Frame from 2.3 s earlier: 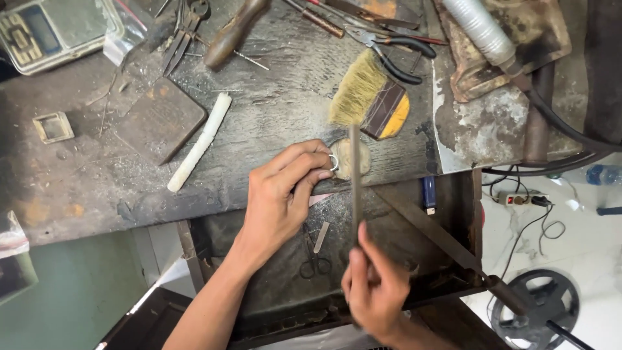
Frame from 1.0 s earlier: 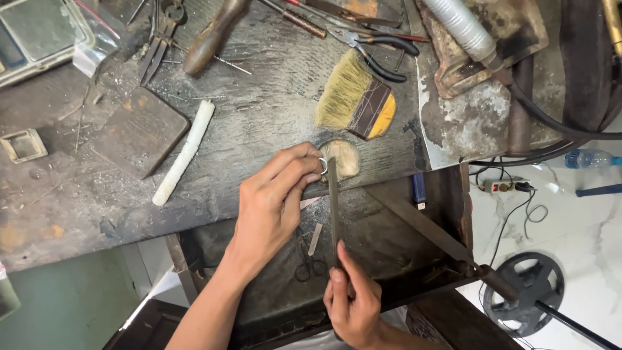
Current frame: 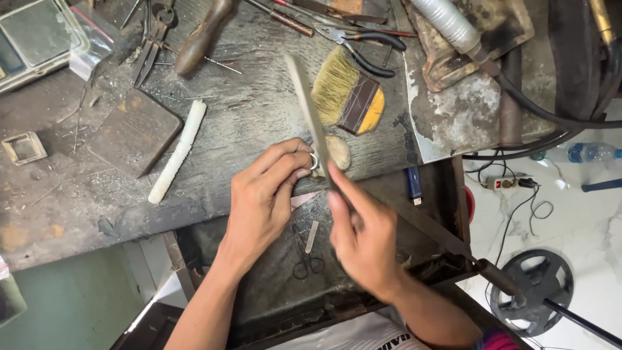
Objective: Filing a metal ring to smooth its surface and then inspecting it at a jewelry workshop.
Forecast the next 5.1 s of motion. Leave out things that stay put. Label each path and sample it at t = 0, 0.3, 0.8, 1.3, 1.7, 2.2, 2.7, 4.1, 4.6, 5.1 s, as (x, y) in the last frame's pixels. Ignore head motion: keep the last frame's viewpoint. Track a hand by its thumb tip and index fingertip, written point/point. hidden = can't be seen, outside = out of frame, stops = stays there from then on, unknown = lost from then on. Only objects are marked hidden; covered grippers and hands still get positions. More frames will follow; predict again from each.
large flat file with wooden handle: (323, 160) (331, 221) (333, 239) (336, 213) (317, 148) (330, 192) (337, 240) (327, 173) (330, 186) (337, 217)
right hand: (331, 201)/(330, 169) (328, 250)/(329, 226) (331, 262)/(333, 238) (334, 247)/(339, 219) (325, 184)/(322, 154) (330, 224)/(336, 198) (335, 263)/(335, 238) (331, 206)/(332, 177) (332, 218)/(334, 191) (336, 242)/(336, 219)

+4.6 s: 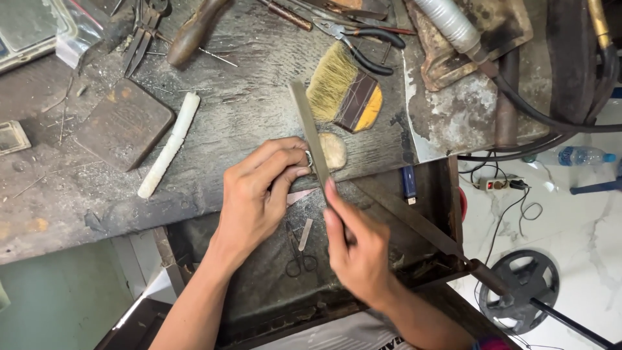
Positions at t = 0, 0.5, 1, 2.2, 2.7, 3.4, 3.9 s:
large flat file with wooden handle: (325, 183) (331, 214) (334, 237) (327, 236) (325, 179) (330, 216) (321, 163)
right hand: (326, 215)/(328, 188) (330, 240)/(331, 216) (333, 262)/(335, 235) (328, 264)/(329, 236) (327, 216)/(331, 186) (331, 249)/(335, 223) (330, 203)/(326, 174)

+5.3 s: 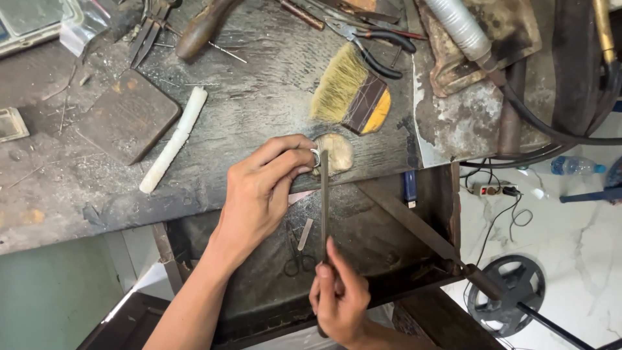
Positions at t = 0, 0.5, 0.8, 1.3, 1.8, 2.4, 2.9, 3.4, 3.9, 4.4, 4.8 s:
silver ring with blue stone: (315, 157) (316, 160) (316, 161) (328, 191) (334, 194) (338, 194) stops
large flat file with wooden handle: (324, 243) (338, 190) (331, 194) (346, 159) (354, 162) (365, 154) (371, 154) (378, 152) (376, 151) (373, 145) (368, 149)
left hand: (298, 160)/(311, 165) (302, 161)/(312, 167) (301, 162)/(311, 169) (326, 200)/(326, 178) (329, 199)/(327, 181) (335, 197)/(330, 189) (337, 202)/(334, 190) (328, 197)/(332, 184) (331, 198)/(329, 176) (332, 191)/(331, 184) (333, 196)/(332, 181)
right hand: (323, 271)/(326, 244) (339, 233)/(342, 204) (334, 227)/(332, 200) (333, 202)/(335, 182) (339, 199)/(339, 187) (345, 195)/(344, 185) (343, 192)/(345, 191) (344, 198)/(352, 187) (349, 191)/(349, 188) (348, 190)/(348, 187) (348, 192)/(344, 194)

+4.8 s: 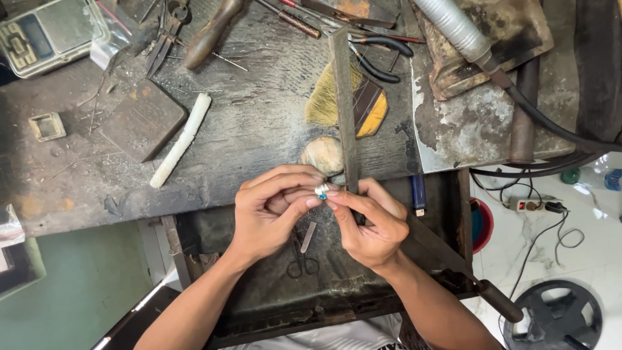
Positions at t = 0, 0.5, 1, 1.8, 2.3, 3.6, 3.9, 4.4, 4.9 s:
silver ring with blue stone: (323, 192) (321, 192) (318, 195) (327, 198) (326, 200) (321, 196) (323, 199) (311, 195) (306, 194)
large flat file with wooden handle: (349, 151) (352, 148) (347, 152) (353, 145) (348, 150) (343, 154) (352, 154) (363, 145) (354, 148)
left hand: (316, 196)/(316, 182) (318, 198)/(309, 170) (317, 196)/(308, 169) (325, 201)/(322, 190) (333, 206)/(325, 207) (322, 199)/(322, 197) (329, 205)/(322, 198) (322, 199)/(314, 171) (312, 196)/(305, 170)
right hand: (329, 193)/(324, 195) (329, 192)/(329, 191) (327, 193)/(326, 189) (339, 193)/(334, 189) (336, 199)/(331, 196) (342, 199)/(364, 166) (350, 195)/(378, 161) (359, 185)/(385, 153) (352, 183)/(371, 153)

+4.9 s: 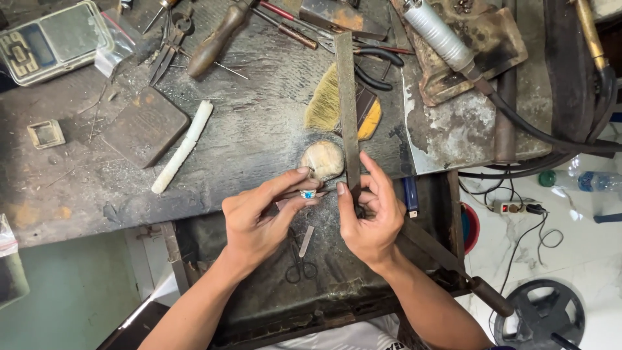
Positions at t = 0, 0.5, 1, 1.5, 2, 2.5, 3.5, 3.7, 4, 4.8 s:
silver ring with blue stone: (308, 194) (303, 191) (293, 180) (305, 196) (325, 223) (319, 221) (316, 245) (318, 219) (316, 215) (318, 211)
large flat file with wooden handle: (351, 151) (366, 114) (363, 95) (370, 103) stops
left hand: (313, 196)/(307, 172) (308, 192)/(299, 175) (292, 184)/(290, 174) (311, 201)/(302, 176) (322, 227)/(325, 201) (310, 232)/(300, 190) (288, 254)/(317, 235) (247, 168)/(245, 159) (294, 206)/(302, 207) (301, 195)/(302, 188)
right hand: (350, 185)/(368, 155) (363, 169)/(380, 143) (364, 114)/(373, 95) (378, 219)/(342, 160) (408, 216)/(337, 162) (418, 215)/(338, 160) outside/(214, 307) (252, 279)/(226, 240) (268, 250)/(273, 223) (280, 238)/(269, 217)

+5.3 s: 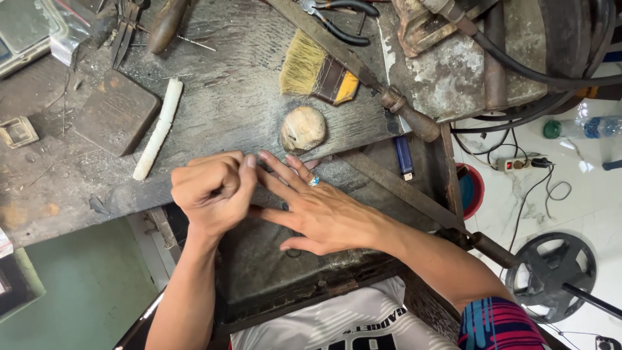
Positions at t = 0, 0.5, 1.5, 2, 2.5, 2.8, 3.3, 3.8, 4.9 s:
silver ring with blue stone: (314, 181) (314, 181) (312, 183) (309, 205) (267, 172) (243, 153) (252, 158) (261, 164) (257, 161)
large flat file with wooden handle: (357, 66) (357, 66) (357, 66) (357, 66) (357, 66) (360, 54) (357, 48) (350, 71) (350, 71)
left hand: (259, 154)/(224, 204) (292, 175)/(287, 172) (300, 188)/(300, 173) (313, 212)/(324, 203) (255, 156)/(250, 145) (259, 157)/(231, 129) (268, 164)/(264, 163) (268, 172)/(261, 155) (257, 170)/(256, 162)
right hand: (281, 248)/(248, 213) (287, 209)/(279, 199) (283, 210)/(280, 210) (350, 307)/(297, 280) (358, 111)/(373, 87) (396, 93)/(403, 70) (388, 78)/(396, 62) (258, 37)/(243, 18) unknown

